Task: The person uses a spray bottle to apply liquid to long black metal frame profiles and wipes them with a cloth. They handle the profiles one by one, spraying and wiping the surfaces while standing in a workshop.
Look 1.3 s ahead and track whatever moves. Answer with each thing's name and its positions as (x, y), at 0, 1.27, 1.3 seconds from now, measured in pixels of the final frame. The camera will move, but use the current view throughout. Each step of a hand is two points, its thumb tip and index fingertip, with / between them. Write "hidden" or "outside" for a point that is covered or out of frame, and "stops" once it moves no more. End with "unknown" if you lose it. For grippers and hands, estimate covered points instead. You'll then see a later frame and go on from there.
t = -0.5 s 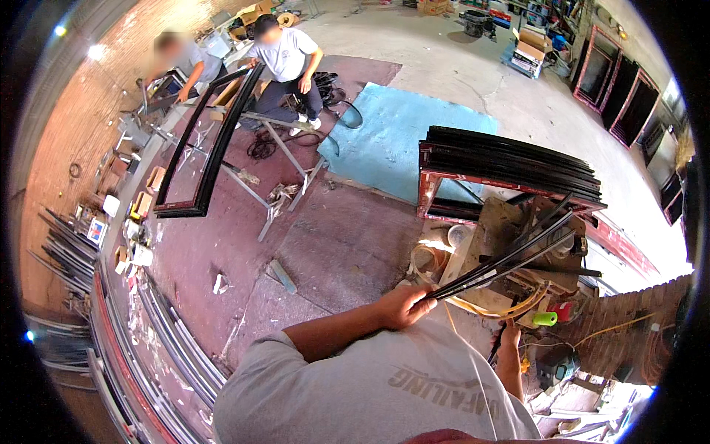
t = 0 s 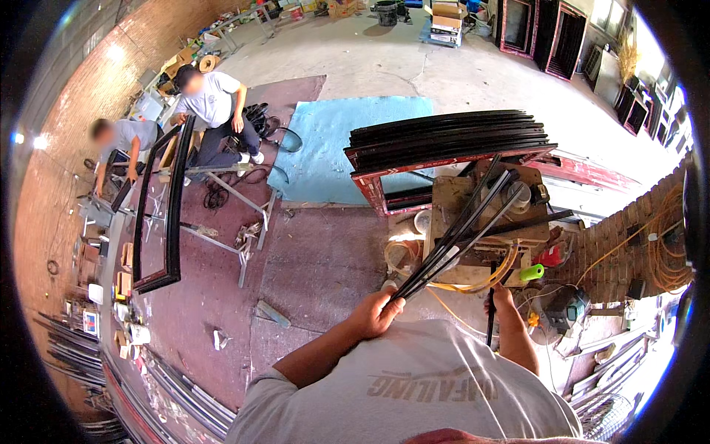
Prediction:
bundle of long thin black strips: (455, 240) (474, 259) (475, 262)
left hand: (403, 303)/(399, 303) (415, 317)/(415, 312) (417, 320)/(416, 314)
right hand: (496, 280)/(492, 296) (468, 339)/(472, 343) (467, 340)/(472, 344)

